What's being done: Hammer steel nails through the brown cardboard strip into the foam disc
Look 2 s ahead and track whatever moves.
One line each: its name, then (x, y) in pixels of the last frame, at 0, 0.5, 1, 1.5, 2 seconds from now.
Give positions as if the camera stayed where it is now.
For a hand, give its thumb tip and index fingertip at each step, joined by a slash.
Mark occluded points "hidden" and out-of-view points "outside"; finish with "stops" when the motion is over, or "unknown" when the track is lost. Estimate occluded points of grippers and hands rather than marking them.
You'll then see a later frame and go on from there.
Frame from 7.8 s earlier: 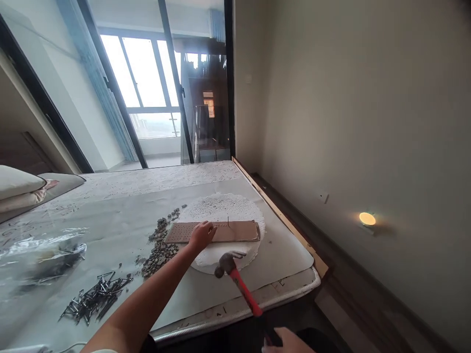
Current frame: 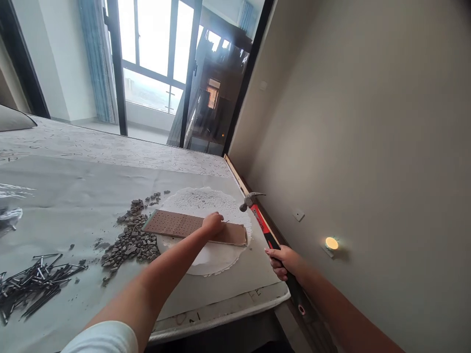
red and black claw hammer: (270, 240) (269, 244) (260, 236) (251, 246) (251, 249)
right hand: (262, 250)/(273, 256) (262, 251)/(273, 257) (249, 245)/(260, 249) (245, 253)/(255, 253) (243, 253)/(253, 255)

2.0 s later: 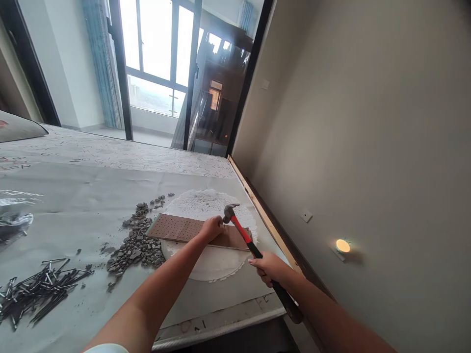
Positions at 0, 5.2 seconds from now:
left hand: (223, 227)/(222, 226) (233, 223)/(227, 227)

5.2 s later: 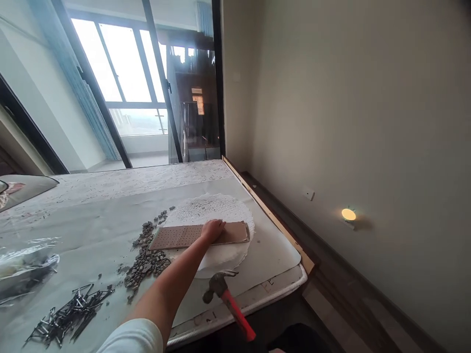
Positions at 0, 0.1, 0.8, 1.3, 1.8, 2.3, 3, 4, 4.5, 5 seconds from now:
red and black claw hammer: hidden (261, 307) (241, 240) (243, 230) (243, 236) (226, 264) (204, 298) (206, 293) stops
left hand: (225, 223)/(222, 228) (225, 224)/(221, 224) (221, 226)/(222, 227) (221, 226)/(223, 227) (219, 226)/(220, 223) (207, 219)/(209, 219) (168, 256)/(172, 256) (206, 258)/(211, 255) (202, 256)/(209, 246) (203, 255)/(209, 250)

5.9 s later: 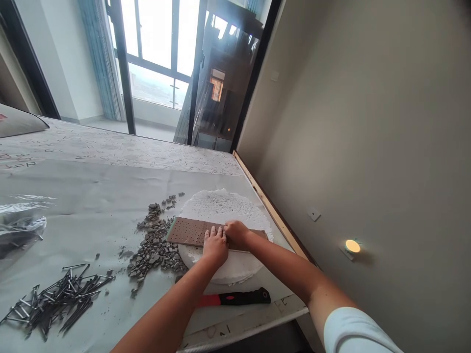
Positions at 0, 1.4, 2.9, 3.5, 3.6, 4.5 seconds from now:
left hand: (227, 243)/(226, 232) (221, 229)/(222, 235) (221, 237)/(222, 240) (215, 240)/(218, 242) (214, 239)/(217, 242) outside
right hand: (227, 239)/(228, 235) (221, 223)/(219, 221) (227, 237)/(225, 234) (226, 237)/(223, 232) unknown

